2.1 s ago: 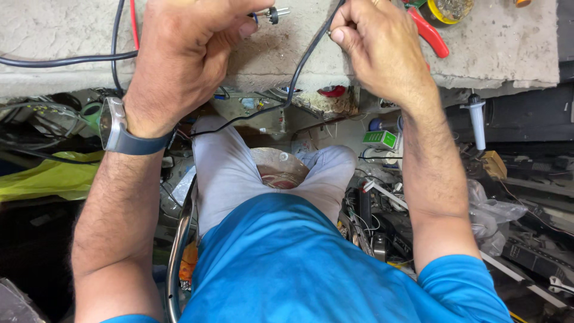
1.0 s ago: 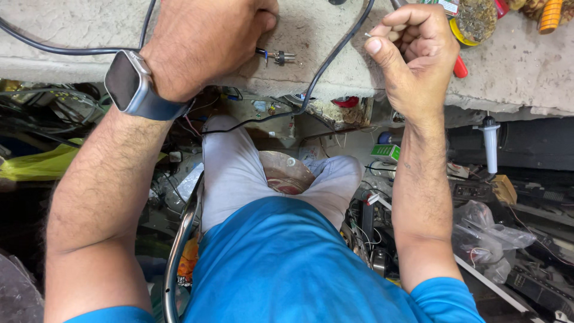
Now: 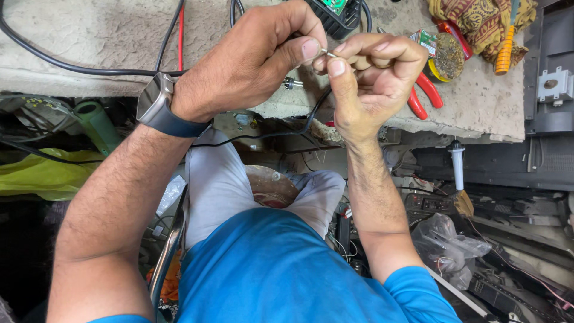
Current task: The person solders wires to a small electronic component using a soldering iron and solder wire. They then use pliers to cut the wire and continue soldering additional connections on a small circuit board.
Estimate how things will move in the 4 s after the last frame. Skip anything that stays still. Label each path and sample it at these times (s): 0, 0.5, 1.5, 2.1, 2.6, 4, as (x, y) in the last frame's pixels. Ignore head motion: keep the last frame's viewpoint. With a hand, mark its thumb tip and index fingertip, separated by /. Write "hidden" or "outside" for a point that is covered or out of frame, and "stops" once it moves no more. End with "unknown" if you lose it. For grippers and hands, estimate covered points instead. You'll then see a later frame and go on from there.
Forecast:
left hand: (317, 47)/(314, 55) (320, 51)/(317, 56) (305, 53)/(301, 54) (305, 51)/(301, 53) (304, 49)/(301, 53) (305, 61)/(304, 58)
right hand: (336, 60)/(380, 52) (338, 62)/(386, 58) (332, 59)/(378, 57) (331, 58)/(376, 55) (331, 58)/(377, 56) (325, 63)/(376, 58)

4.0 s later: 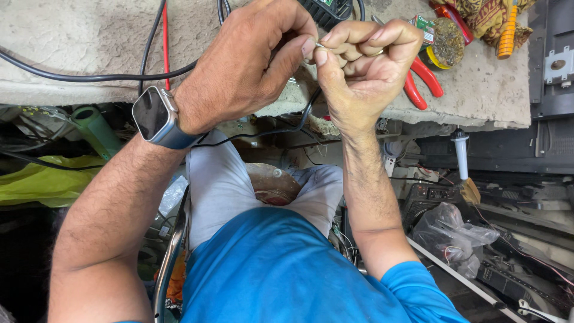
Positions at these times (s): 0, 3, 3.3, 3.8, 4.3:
small metal connector pin: (318, 45) (278, 48) (277, 54) (276, 63) hidden
red-handled pliers: (418, 79) (418, 79) (418, 79) (387, 83) (398, 99)
left hand: (302, 46)/(300, 43) (255, 53)/(256, 53) (250, 62)/(251, 65) (249, 70)/(248, 74) (250, 81)/(245, 78)

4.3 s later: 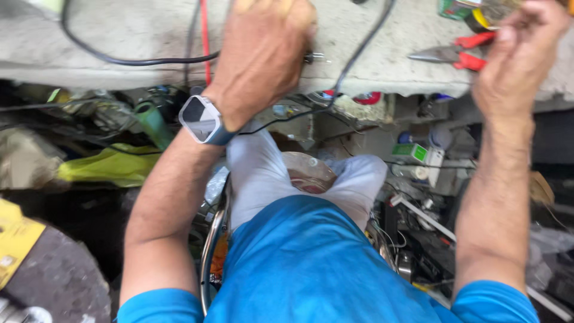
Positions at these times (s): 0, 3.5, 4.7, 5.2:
white round plastic lid: hidden (425, 55) (416, 46) (416, 46)
left hand: (296, 38)/(291, 34) (416, 56)/(412, 50) (319, 27)/(321, 28) unknown

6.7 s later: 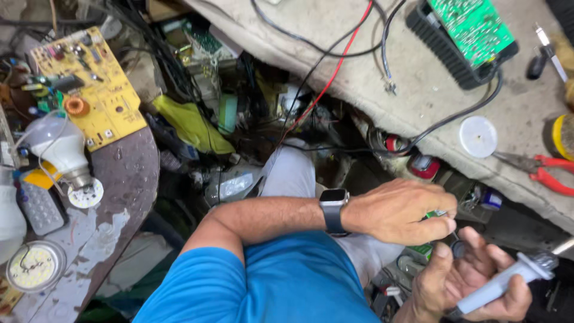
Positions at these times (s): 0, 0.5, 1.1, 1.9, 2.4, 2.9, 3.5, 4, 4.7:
soldering iron with pale blue handle: (516, 275) (512, 268) (520, 286) (532, 295) outside outside outside outside outside
small green solder wire box: (434, 218) (429, 228) (423, 241) (434, 254) (418, 237) hidden hidden hidden hidden
left hand: (448, 232)/(442, 223) (435, 236)/(422, 233) (438, 250)/(420, 240) (429, 246)/(427, 239) (442, 247)/(445, 238) (468, 132)/(455, 127) (455, 131)/(459, 125) (451, 127)/(465, 124) (442, 130)/(466, 125)
right hand: (447, 245)/(513, 280) (449, 244)/(505, 279) (456, 257)/(510, 293) (460, 254)/(525, 298) (462, 270)/outside outside (551, 249)/outside (551, 243)/outside (552, 243)/outside

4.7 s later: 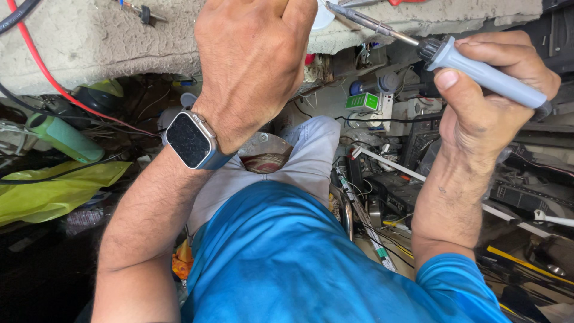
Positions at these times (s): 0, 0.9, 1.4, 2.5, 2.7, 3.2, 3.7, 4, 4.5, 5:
soldering iron with pale blue handle: (456, 60) (440, 82) (428, 87) (409, 104) (409, 105) (404, 109) (405, 106) (406, 105) (411, 102) (408, 99)
left hand: (282, 33)/(299, 14) (281, 31)/(295, 15) (281, 28)/(298, 8) (285, 31)/(298, 9) (287, 32)/(300, 6) (286, 26)/outside (291, 20)/(298, 4) (288, 18)/outside (284, 18)/outside (282, 18)/outside
right hand: (442, 73)/(466, 57) (438, 87)/(450, 75) (422, 93)/(438, 82) (392, 108)/(417, 103) (391, 110)/(415, 105) (388, 108)/(409, 108) (388, 107)/(410, 106) (388, 106)/(412, 105) (391, 106)/(417, 102) (392, 107)/(413, 98)

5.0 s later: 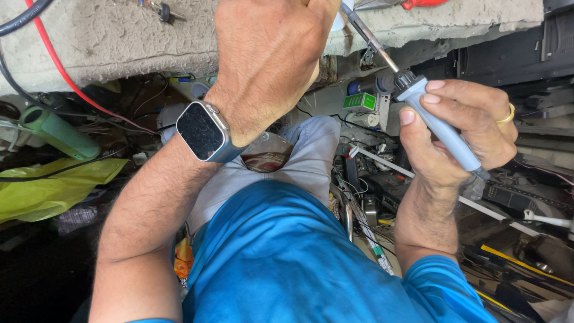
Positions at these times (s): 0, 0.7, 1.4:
soldering iron with pale blue handle: (422, 101) (438, 85) (438, 82)
left hand: (300, 20)/outside (284, 19)/outside (287, 11)/outside
right hand: (406, 110)/(428, 101) (417, 97)/(445, 82) (420, 92)/(447, 77)

